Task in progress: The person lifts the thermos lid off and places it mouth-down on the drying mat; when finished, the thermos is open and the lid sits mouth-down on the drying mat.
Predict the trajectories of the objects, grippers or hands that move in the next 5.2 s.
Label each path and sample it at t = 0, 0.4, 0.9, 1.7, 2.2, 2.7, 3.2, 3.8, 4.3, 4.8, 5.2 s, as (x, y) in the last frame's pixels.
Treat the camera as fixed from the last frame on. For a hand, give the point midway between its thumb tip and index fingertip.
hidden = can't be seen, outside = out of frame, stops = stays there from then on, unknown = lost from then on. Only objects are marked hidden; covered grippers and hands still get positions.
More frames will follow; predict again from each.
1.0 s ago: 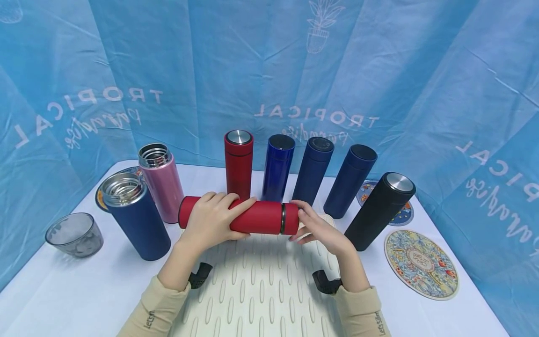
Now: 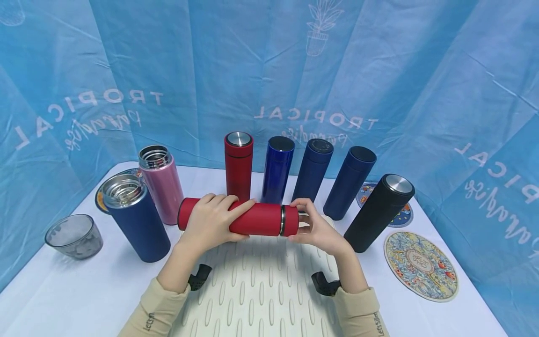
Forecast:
red thermos: (233, 217) (233, 217) (233, 217) (231, 214) (235, 199) (220, 175) (212, 180) (207, 180) (206, 178) (203, 176) (201, 174)
red thermos lid: (291, 221) (292, 223) (294, 222) (304, 215) (303, 216) (300, 218) (300, 219) stops
right hand: (284, 220) (288, 206) (285, 210) (298, 207) (297, 209) stops

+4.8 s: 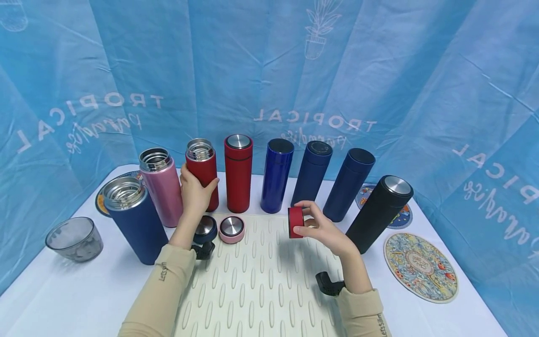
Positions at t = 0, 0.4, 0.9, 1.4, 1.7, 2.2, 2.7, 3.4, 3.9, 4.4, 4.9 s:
red thermos lid: (296, 222) (296, 223) (287, 223) (262, 226) (259, 229) stops
right hand: (290, 216) (290, 216) (278, 217) (252, 222) (248, 225) (248, 227) (249, 223) (288, 214) (308, 215) (312, 217) (312, 220)

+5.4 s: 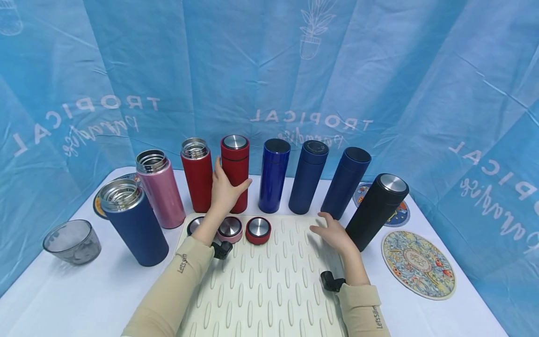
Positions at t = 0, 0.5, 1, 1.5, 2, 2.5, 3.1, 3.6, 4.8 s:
red thermos: (236, 179) (235, 179) (234, 181) (233, 182) (231, 185) (233, 191) (235, 199) (239, 205) (232, 214)
red thermos lid: (235, 146) (235, 147) (234, 151) (236, 157) (239, 167) (248, 179) (263, 191) (280, 204) (289, 219)
left hand: (229, 167) (229, 170) (229, 171) (229, 173) (228, 181) (230, 187) (237, 196) (246, 204) (251, 216)

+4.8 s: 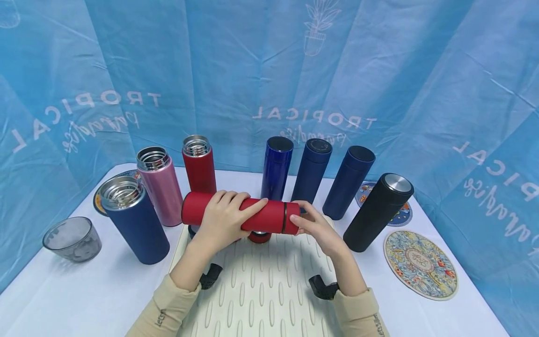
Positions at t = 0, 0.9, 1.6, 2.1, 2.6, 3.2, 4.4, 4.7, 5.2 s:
right hand: (286, 209) (285, 208) (287, 214) (284, 217) (288, 210) (285, 216) (286, 220) (290, 206) (288, 214)

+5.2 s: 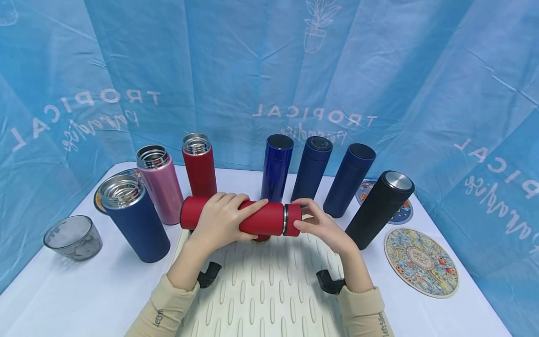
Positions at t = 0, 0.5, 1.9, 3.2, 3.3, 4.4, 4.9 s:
red thermos: (233, 216) hidden (234, 216) (240, 180) (240, 180) (240, 178) (240, 175)

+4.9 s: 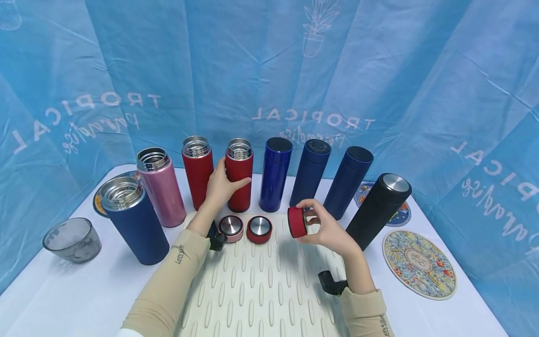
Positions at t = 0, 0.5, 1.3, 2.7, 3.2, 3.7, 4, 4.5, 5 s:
red thermos lid: (297, 222) (294, 221) (288, 228) stops
left hand: (232, 167) (232, 167) (232, 167) (223, 201) (214, 206) stops
right hand: (291, 222) (286, 220) (277, 228) (275, 229) (275, 229) (277, 188) (275, 173) stops

